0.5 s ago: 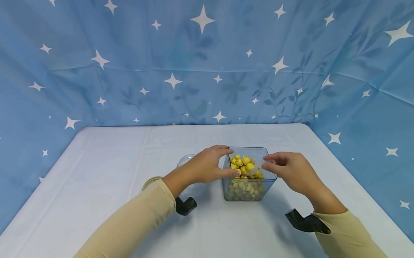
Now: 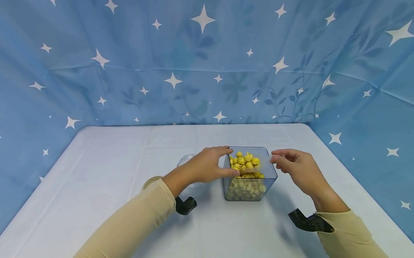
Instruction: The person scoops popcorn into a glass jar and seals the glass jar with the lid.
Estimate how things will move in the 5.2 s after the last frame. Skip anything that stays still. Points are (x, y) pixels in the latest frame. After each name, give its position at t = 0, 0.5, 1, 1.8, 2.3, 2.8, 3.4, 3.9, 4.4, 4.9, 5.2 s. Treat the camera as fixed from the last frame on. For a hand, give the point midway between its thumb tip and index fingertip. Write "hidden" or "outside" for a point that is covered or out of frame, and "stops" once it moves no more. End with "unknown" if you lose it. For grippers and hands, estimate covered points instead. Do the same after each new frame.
translucent plastic scoop: (252, 164) (254, 163) (254, 161) (261, 155) (264, 154) (262, 151) (237, 148) (221, 151) (214, 155) (210, 157) (209, 157)
right hand: (275, 156) (283, 157) (285, 156) (292, 152) (296, 151) (294, 148) (270, 143) (250, 143) (240, 143) (237, 145) (237, 144)

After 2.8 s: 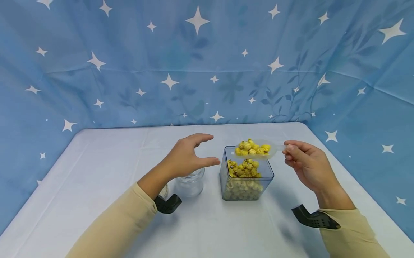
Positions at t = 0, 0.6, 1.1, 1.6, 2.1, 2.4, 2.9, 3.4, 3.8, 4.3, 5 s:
translucent plastic scoop: (257, 150) (233, 147) (217, 150) (209, 154) (206, 157) (205, 157) (209, 154) (230, 151) (256, 150) (262, 157) (260, 161)
left hand: (220, 149) (194, 160) (187, 166) (190, 167) (190, 167) (189, 167) (190, 167) (191, 163) (202, 153) (229, 153) (235, 159)
right hand: (288, 147) (265, 142) (246, 143) (236, 143) (233, 144) (233, 144) (236, 142) (261, 142) (288, 144) (294, 147) (285, 144)

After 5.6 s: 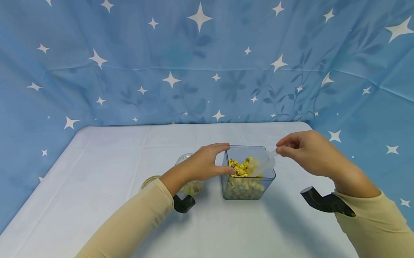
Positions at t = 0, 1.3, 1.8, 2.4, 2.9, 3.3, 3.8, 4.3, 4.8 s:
translucent plastic scoop: (260, 163) (253, 166) (247, 166) (250, 161) (250, 160) (250, 157) (250, 159) (250, 155) (255, 150)
right hand: (280, 149) (268, 157) (264, 158) (272, 152) (276, 152) (278, 150) (275, 151) (282, 150) (286, 146)

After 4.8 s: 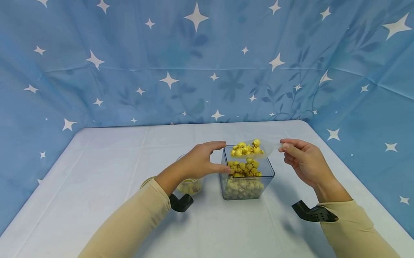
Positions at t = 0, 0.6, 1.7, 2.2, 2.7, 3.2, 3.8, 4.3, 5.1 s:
translucent plastic scoop: (253, 149) (243, 149) (209, 151) (206, 155) stops
left hand: (233, 156) (217, 151) (192, 163) stops
right hand: (284, 145) (276, 144) (240, 139) (233, 142) (231, 142) (231, 141) (232, 140) (230, 141) (229, 142)

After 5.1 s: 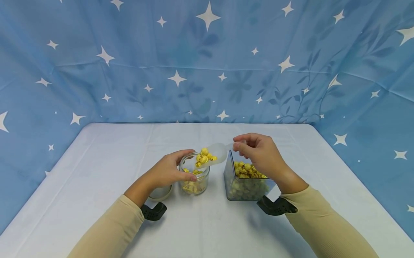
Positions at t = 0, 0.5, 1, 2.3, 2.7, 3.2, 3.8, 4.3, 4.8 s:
translucent plastic scoop: (212, 156) (211, 155) (211, 156) (251, 146) (267, 149) (266, 156) (257, 163) (256, 164) (254, 165)
left hand: (199, 164) (199, 164) (199, 164) (205, 154) (223, 150) (241, 157) stops
right hand: (237, 143) (238, 143) (238, 143) (286, 139) (300, 141) (291, 143) (271, 148) stops

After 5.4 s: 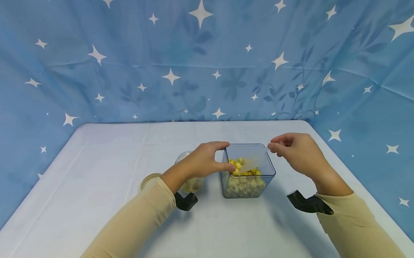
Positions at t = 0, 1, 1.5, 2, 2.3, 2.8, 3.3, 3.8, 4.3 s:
translucent plastic scoop: (253, 161) (250, 160) (244, 162) (242, 161) (245, 159) (248, 155) (249, 155) (251, 153) (255, 149)
right hand: (271, 147) (266, 145) (258, 151) (259, 150) (264, 148) (271, 144) (275, 145) (280, 145) (285, 141)

